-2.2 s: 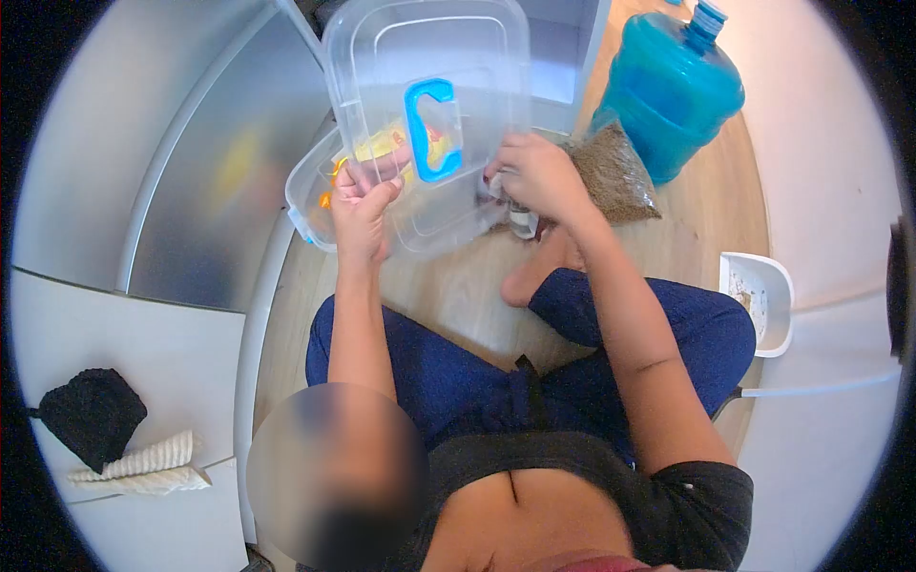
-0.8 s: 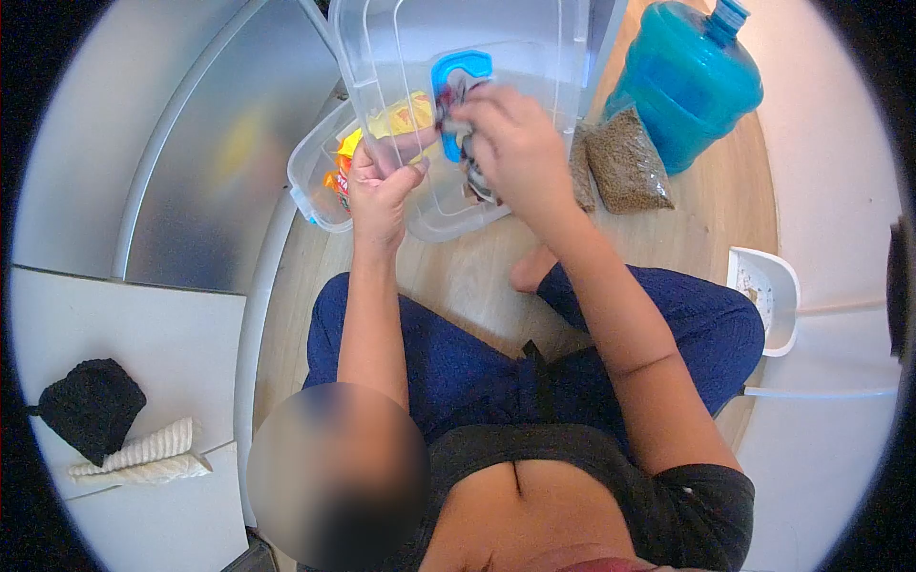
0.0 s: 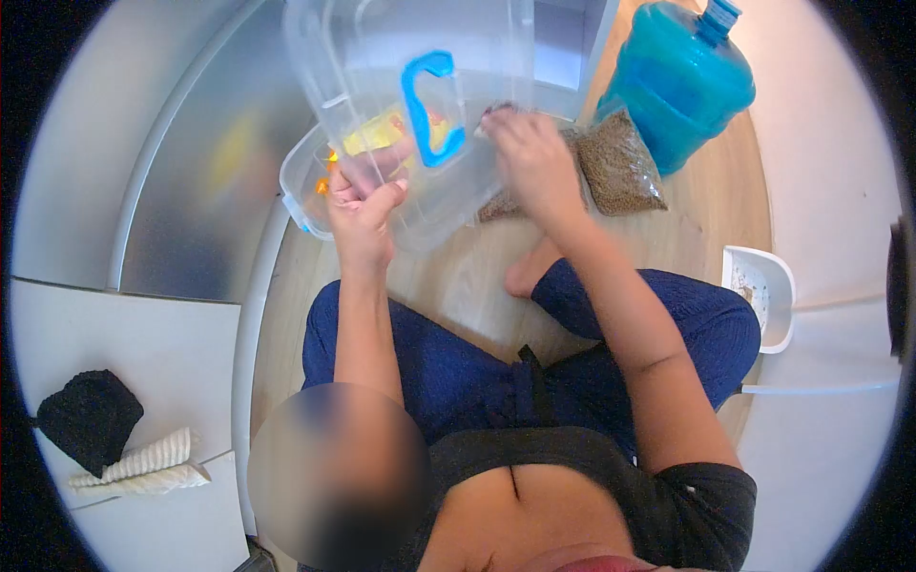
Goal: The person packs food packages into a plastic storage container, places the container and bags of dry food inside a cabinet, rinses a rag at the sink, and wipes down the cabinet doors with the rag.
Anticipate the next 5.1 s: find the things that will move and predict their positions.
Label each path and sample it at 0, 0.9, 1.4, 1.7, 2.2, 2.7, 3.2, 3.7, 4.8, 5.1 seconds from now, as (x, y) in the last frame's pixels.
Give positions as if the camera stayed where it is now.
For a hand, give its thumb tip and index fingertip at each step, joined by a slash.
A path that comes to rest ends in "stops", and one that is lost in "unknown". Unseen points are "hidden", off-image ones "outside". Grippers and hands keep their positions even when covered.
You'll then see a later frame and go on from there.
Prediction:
clear plastic lid with blue handle: (418, 107) (464, 119) (461, 121) (464, 133) (443, 112) (439, 104) (453, 110) (380, 110) (464, 140) (471, 134)
patterned rag: (501, 126) (575, 202) (504, 144) (463, 137) (518, 232) (435, 158) (430, 164) (482, 244) (528, 55) (384, 90)
left hand: (400, 181)/(382, 152) (409, 182)/(390, 148) (413, 184)/(397, 153) (419, 192)/(407, 165) (394, 164)/(383, 147) (377, 149)/(377, 128) (366, 152)/(389, 128) (299, 157)/(327, 144) (419, 196)/(416, 188) (418, 193)/(416, 182)
right hand: (504, 145)/(489, 117) (542, 132)/(537, 137) (513, 117)/(519, 93) (459, 121)/(454, 104) (494, 185)/(488, 180) (448, 174)/(433, 153) (436, 149)/(421, 119) (464, 223)/(452, 210) (534, 31)/(530, 9) (418, 96)/(392, 72)

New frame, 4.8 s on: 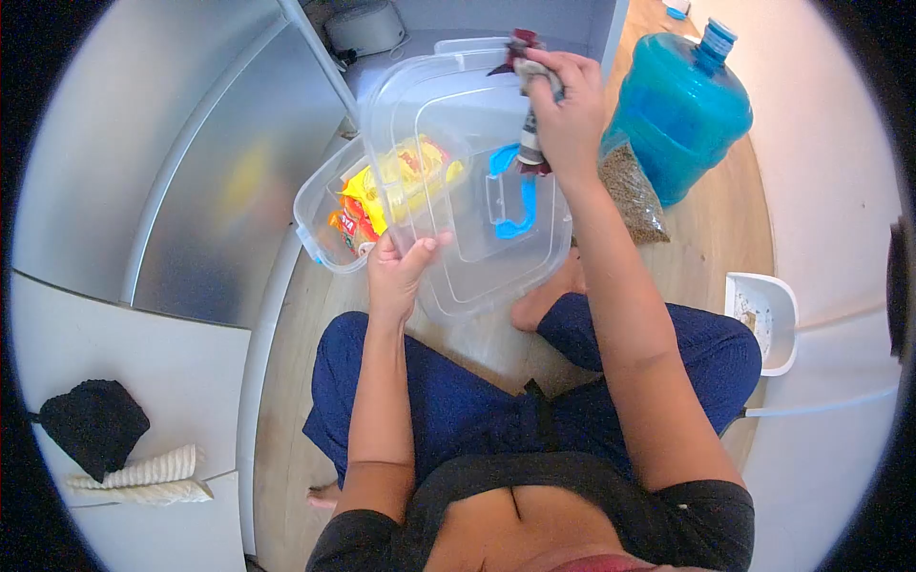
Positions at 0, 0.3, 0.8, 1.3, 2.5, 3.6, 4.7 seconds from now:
clear plastic lid with blue handle: (472, 183) (479, 176) (423, 170) (419, 156) (399, 152) (361, 159) (361, 145)
patterned rag: (532, 100) (398, 136) (481, 326) (402, 255) (413, 267) (501, 329) (496, 291)
left hand: (429, 237)/(427, 228) (429, 233)/(427, 222) (348, 219)/(380, 201) (336, 202)/(372, 187) (339, 198)/(343, 195) (310, 218)/(321, 204) (316, 206)/(322, 202)
right hand: (538, 77)/(534, 55) (430, 142)/(406, 119) (460, 308)/(442, 302) (407, 260)/(392, 244) (434, 280)/(417, 273) (487, 314)/(473, 313) (489, 263)/(481, 251)

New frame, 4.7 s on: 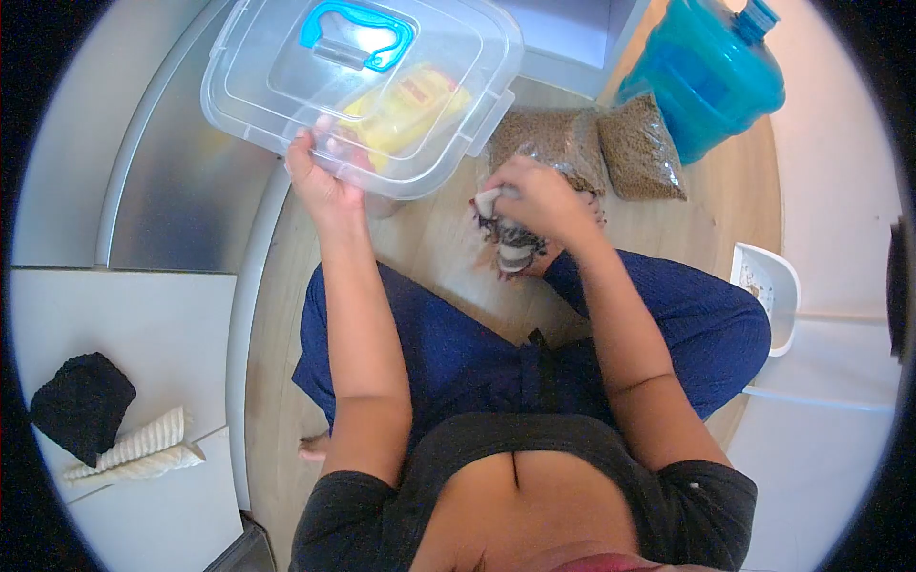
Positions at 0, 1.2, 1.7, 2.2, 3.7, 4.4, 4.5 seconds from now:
clear plastic lid with blue handle: (361, 64) (466, 124) (473, 137) (501, 166) (361, 67) (380, 61) (373, 57)
patterned rag: (508, 232) (575, 38) (491, 26) (601, 57) (477, 175) (473, 166) (484, 225)
left hand: (305, 133)/(312, 128) (414, 199)/(416, 187) (421, 206)/(418, 195) (442, 222)/(432, 220) (331, 121)/(326, 113) (349, 119)/(341, 109) (339, 114)/(330, 106)
right hand: (502, 201)/(493, 187) (613, 65)/(588, 38) (552, 40)/(526, 8) (623, 74)/(616, 53) (490, 190)/(481, 167) (494, 168)/(476, 157) (492, 203)/(474, 199)

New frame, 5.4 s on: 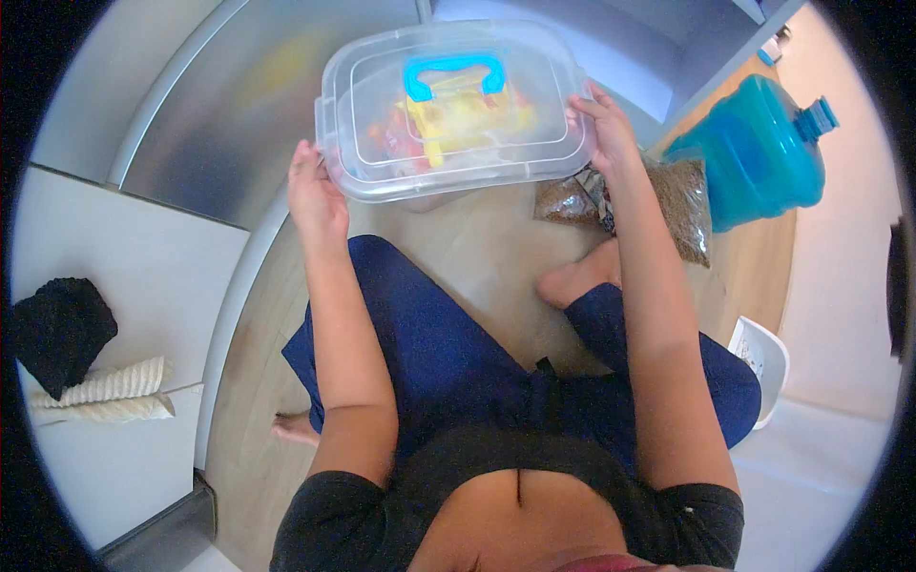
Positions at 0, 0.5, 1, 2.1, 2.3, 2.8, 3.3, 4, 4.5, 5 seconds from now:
clear plastic lid with blue handle: (455, 106) (439, 106) (438, 108) (440, 110) (441, 111) (443, 108) (445, 112) (440, 126) stops
left hand: (303, 145)/(311, 139) (340, 151)/(335, 149) (346, 152)/(338, 154) (349, 156)/(352, 152) (356, 146)/(345, 142) (354, 140)/(336, 127) (359, 145)/(339, 145) (353, 163)/(330, 163) stops
right hand: (572, 99)/(581, 83) (527, 69)/(541, 62) (525, 70)/(536, 62) (518, 70)/(530, 68) (520, 72)/(542, 68) (523, 71)/(542, 64) (550, 57)/(554, 44) (516, 51)/(522, 29) (537, 62)/(521, 37) (553, 73)/(558, 68)

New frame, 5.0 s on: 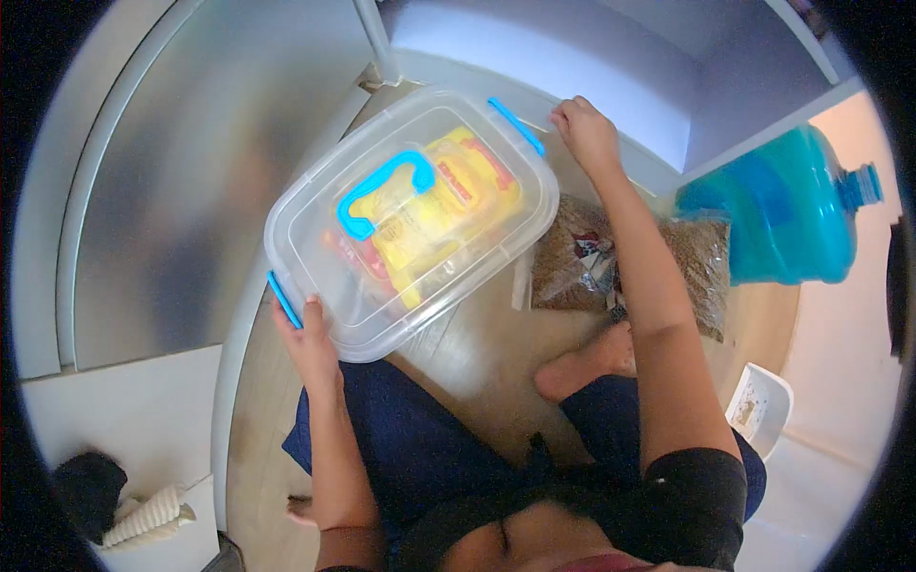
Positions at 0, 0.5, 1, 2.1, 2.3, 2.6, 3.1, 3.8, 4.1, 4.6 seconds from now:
clear plastic lid with blue handle: (408, 217) (410, 215) (611, 58) (666, 29) (663, 19) (665, 2) outside outside hidden hidden
clear storage container with food packages: (412, 226) (418, 232) (620, 97) (667, 58) (664, 47) (662, 33) (655, 25) (653, 22) (659, 57) (659, 57)
left hand: (312, 298)/(282, 287) (337, 317)/(318, 293) (436, 49)/(418, 34) (612, 68)/(626, 38) (613, 97)/(620, 59) (595, 118)/(592, 87) (576, 137)/(569, 112) (581, 139)/(577, 116) (573, 146)/(567, 127) (582, 222)/(571, 214)
right hand: (553, 124)/(559, 113) (526, 181)/(525, 166) (749, 172)/(738, 151) (671, 90)/(669, 56) (674, 64)/(670, 37) (675, 35)/(666, 11) (678, 24)/(665, 1) (673, 10)/outside (671, 21)/(685, 10) (628, 198)/(629, 190)

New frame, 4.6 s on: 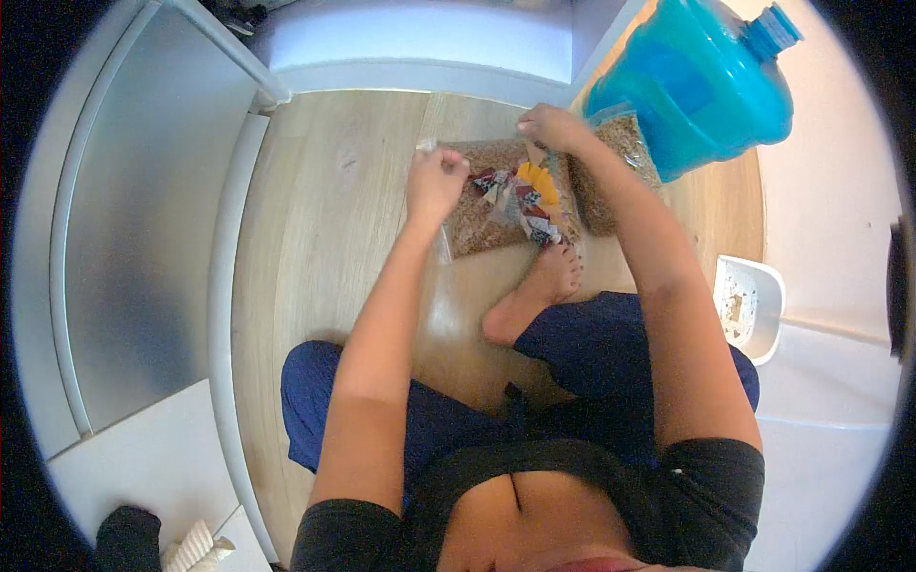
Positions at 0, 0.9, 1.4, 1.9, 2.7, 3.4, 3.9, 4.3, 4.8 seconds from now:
patterned rag: (524, 196) (524, 196) (533, 197) (536, 192) (443, 233) stops
clear bag of brown dry food: (501, 196) (501, 196) (484, 174) (375, 180) (364, 163) outside outside outside outside
left hand: (464, 161)/(454, 158) (485, 238)/(489, 241) (459, 190)/(450, 199) (375, 194)/(344, 203) (223, 181)/(269, 155) outside outside outside outside
right hand: (514, 124)/(518, 117) (524, 108)/(520, 93) (517, 193)/(494, 173) (513, 185)/(512, 153) (381, 135)/(420, 100) outside outside outside outside

